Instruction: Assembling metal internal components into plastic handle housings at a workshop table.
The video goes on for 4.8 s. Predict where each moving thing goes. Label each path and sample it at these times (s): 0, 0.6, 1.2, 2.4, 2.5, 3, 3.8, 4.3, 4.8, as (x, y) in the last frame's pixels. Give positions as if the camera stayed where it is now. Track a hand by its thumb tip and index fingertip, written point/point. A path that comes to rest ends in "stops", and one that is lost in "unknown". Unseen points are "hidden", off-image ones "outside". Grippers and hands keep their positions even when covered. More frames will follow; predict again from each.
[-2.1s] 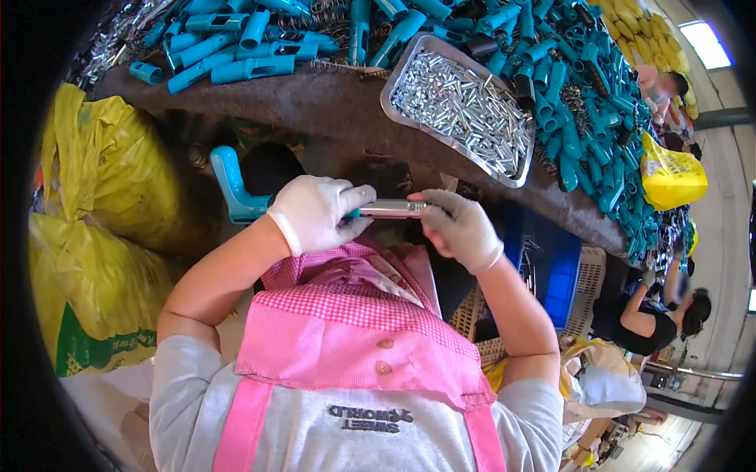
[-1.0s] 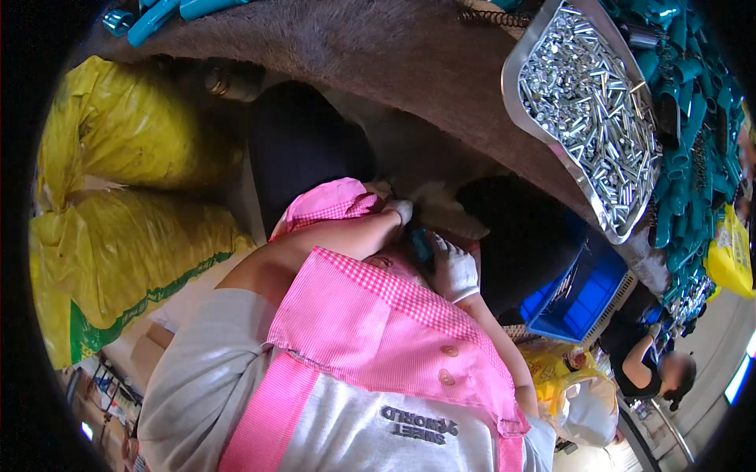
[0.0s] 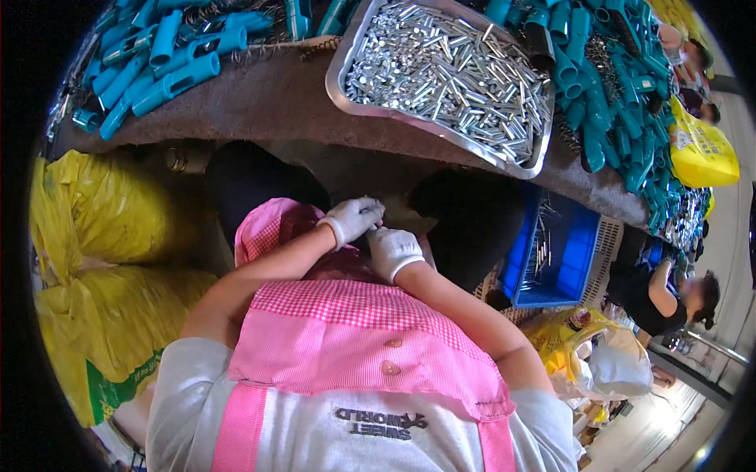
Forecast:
assembled teal pistol-grip tool: (370, 231) (361, 224) (358, 219) (459, 410) (445, 413) hidden hidden hidden hidden
left hand: (377, 209)/(379, 209) (363, 198)/(362, 203) (358, 200)/(358, 207) (301, 164)/(310, 163) (300, 163)/(309, 160) (314, 201)/(318, 192) outside outside (572, 67)/(592, 48)
right hand: (369, 245)/(371, 236) (360, 241)/(364, 228) (355, 242)/(359, 233) (463, 433)/(462, 425) (450, 429)/(449, 422) (452, 352)/(452, 345) (577, 68)/(574, 63) outside (679, 21)/(674, 15)

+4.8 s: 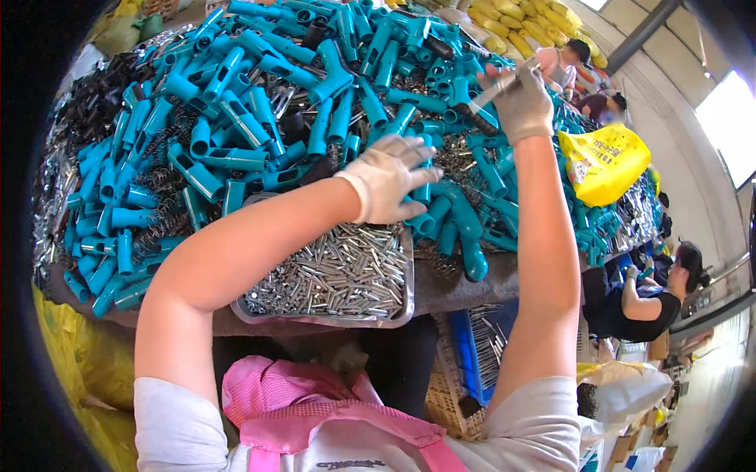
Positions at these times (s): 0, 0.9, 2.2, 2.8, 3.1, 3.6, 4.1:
slotted metal tube: (496, 90) hidden (379, 203) (318, 341) (317, 363) (387, 370) (369, 369)
left hand: (420, 203)/(435, 170) (397, 234)/(407, 197) (339, 202)/(355, 198) (305, 327)/(313, 311) (334, 367)/(346, 343) (377, 378)/(386, 364) (365, 365)/(373, 355)
right hand: (508, 70)/(502, 68) (436, 139)/(435, 131) (369, 216)/(380, 193) (346, 368)/(337, 327) (342, 402)/(347, 360) (409, 352)/(400, 335) (473, 336)/(474, 334)

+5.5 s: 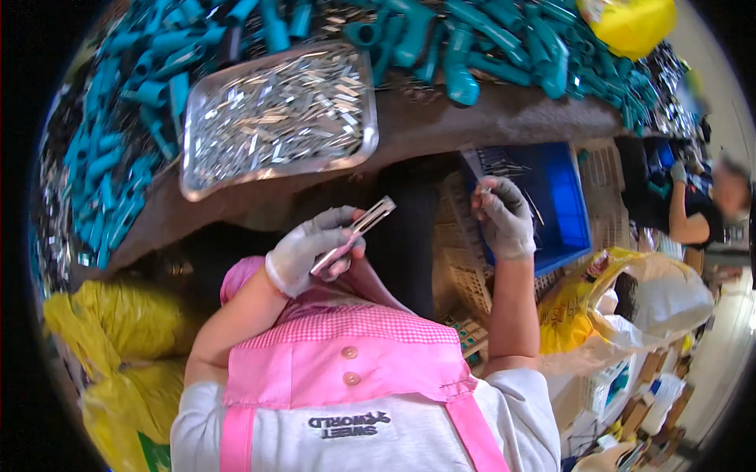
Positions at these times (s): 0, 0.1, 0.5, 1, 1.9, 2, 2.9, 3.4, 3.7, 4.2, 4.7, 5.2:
slotted metal tube: (353, 236) (337, 242) (295, 271) (301, 286) (305, 288) (305, 288) (307, 287) (308, 286) (314, 286) (317, 289) (237, 278) (199, 277)
thin metal rod: (484, 191) (438, 190) (377, 223) (363, 252) (369, 253) (368, 254) (367, 253) (367, 256) (363, 255) hidden hidden hidden
left hand: (345, 233)/(358, 218) (327, 239)/(344, 221) (286, 273)/(309, 253) (296, 291)/(322, 268) (298, 291)/(327, 271) (298, 290)/(327, 271) (297, 290)/(328, 272) (299, 288)/(329, 271) (307, 289)/(335, 269) (309, 293)/(337, 273) (227, 277)/(235, 263) (192, 282)/(196, 267)
right hand: (488, 198)/(487, 184) (462, 209)/(461, 194) (403, 229)/(389, 217) (375, 257)/(368, 249) (381, 259)/(378, 251) (380, 259)/(377, 250) (380, 261)/(375, 248) (377, 264)/(371, 253) (365, 270)/(360, 260) (349, 263)/(341, 256) (229, 217)/(212, 198) (154, 155)/(142, 138)

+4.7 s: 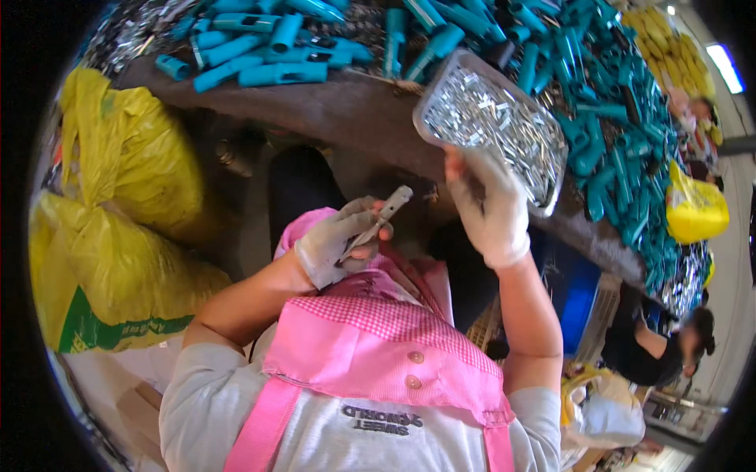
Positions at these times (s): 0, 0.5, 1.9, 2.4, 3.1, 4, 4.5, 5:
slotted metal tube: (378, 221) (339, 192) (430, 202) (401, 249) (384, 258) hidden hidden hidden
teal slotted plastic housing: hidden hidden (530, 165) (467, 247) (436, 257) (411, 190) (424, 187) (427, 191)
small metal pin: hidden hidden hidden hidden hidden hidden (464, 179) (438, 191)
left hand: (372, 213)/(384, 207) (329, 190)/(339, 179) (426, 192)/(435, 190) (429, 236)/(435, 237) (430, 225)/(429, 247) (397, 181)/(406, 193) (410, 181)/(422, 186) (416, 187)/(426, 190)
right hand: (453, 178)/(452, 152) (430, 66)/(426, 40) (541, 166)/(543, 148) (504, 218)/(487, 224) (487, 241)/(462, 228) (501, 150)/(497, 141) (473, 186)/(477, 169) (445, 202)/(447, 192)

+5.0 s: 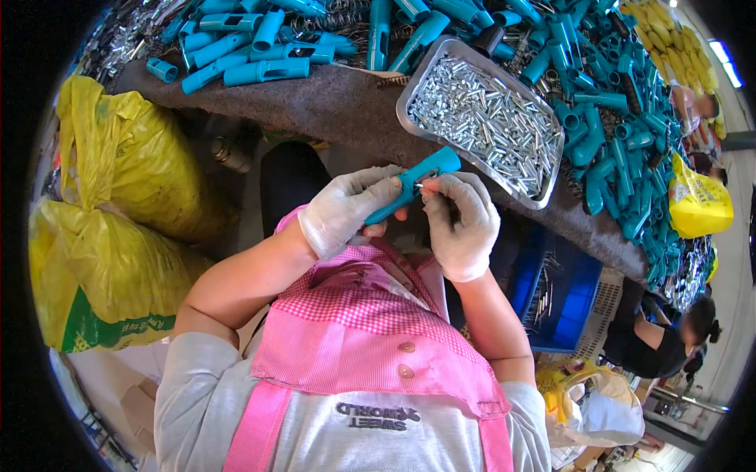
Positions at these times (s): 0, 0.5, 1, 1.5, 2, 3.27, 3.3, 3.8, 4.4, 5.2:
slotted metal tube: hidden hidden hidden hidden hidden (353, 239) (351, 240) (359, 229) (378, 224) (371, 223)
teal slotted plastic housing: (410, 185) (416, 178) (430, 187) (423, 189) (421, 185) (380, 170) (374, 166) (389, 154) (406, 146) (427, 157)
small metal pin: (421, 185) (432, 186) (443, 186) (428, 194) hidden hidden hidden hidden hidden hidden
left hand: (397, 181)/(410, 184) (399, 184)/(409, 177) (413, 187)/(423, 182) (404, 189)/(418, 186) (403, 195)/(409, 181) (361, 178)/(377, 173) (354, 171)/(374, 168) (372, 149)/(394, 161) (389, 136)/(417, 148) (414, 157)/(425, 152)
right hand: (428, 196)/(430, 186) (422, 198)/(428, 187) (448, 195)/(454, 193) (434, 204)/(438, 198) (427, 199)/(434, 200) (438, 138)/(441, 131) (455, 111)/(459, 104) (443, 104)/(444, 98) (443, 142)/(452, 134) (423, 176)/(447, 166)

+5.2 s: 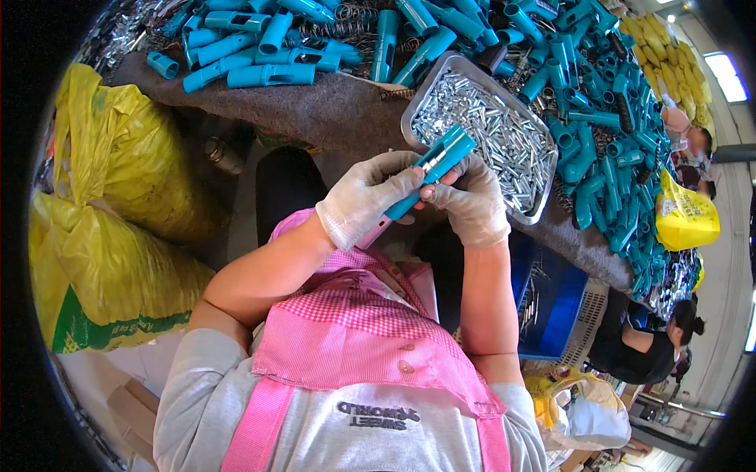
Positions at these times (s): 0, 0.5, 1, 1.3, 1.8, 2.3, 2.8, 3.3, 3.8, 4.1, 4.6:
slotted metal tube: (372, 234) (362, 230) (352, 227) (353, 232) (359, 235) (360, 239) (364, 246) (367, 204) (325, 214) hidden hidden
teal slotted plastic housing: (430, 171) (406, 162) (374, 151) (378, 153) (383, 156) (399, 152) (417, 172) (358, 132) (362, 146) (429, 159) (393, 182)
black plastic sleeve: (490, 57) (490, 57) (490, 57) (490, 57) (490, 57) (490, 57) (490, 57) (490, 57) (531, 64) (509, 157) (461, 183)
left hand: (418, 171)/(426, 166) (403, 187)/(408, 168) (365, 140)/(381, 141) (367, 138)/(397, 145) (367, 142)/(402, 142) (380, 138)/(425, 139) (400, 150)/(436, 184) (347, 135)/(377, 128) (357, 149)/(369, 146) (414, 182)/(411, 144) (396, 204)/(398, 168)
right hand: (424, 190)/(448, 181) (419, 170)/(409, 165) (441, 123)/(442, 117) (446, 125)/(445, 118) (438, 124)/(440, 118) (449, 156)/(452, 145) (433, 186)/(433, 176) (364, 226)/(379, 206) (540, 67)/(541, 54) (513, 181)/(524, 140) (474, 205)/(484, 158)

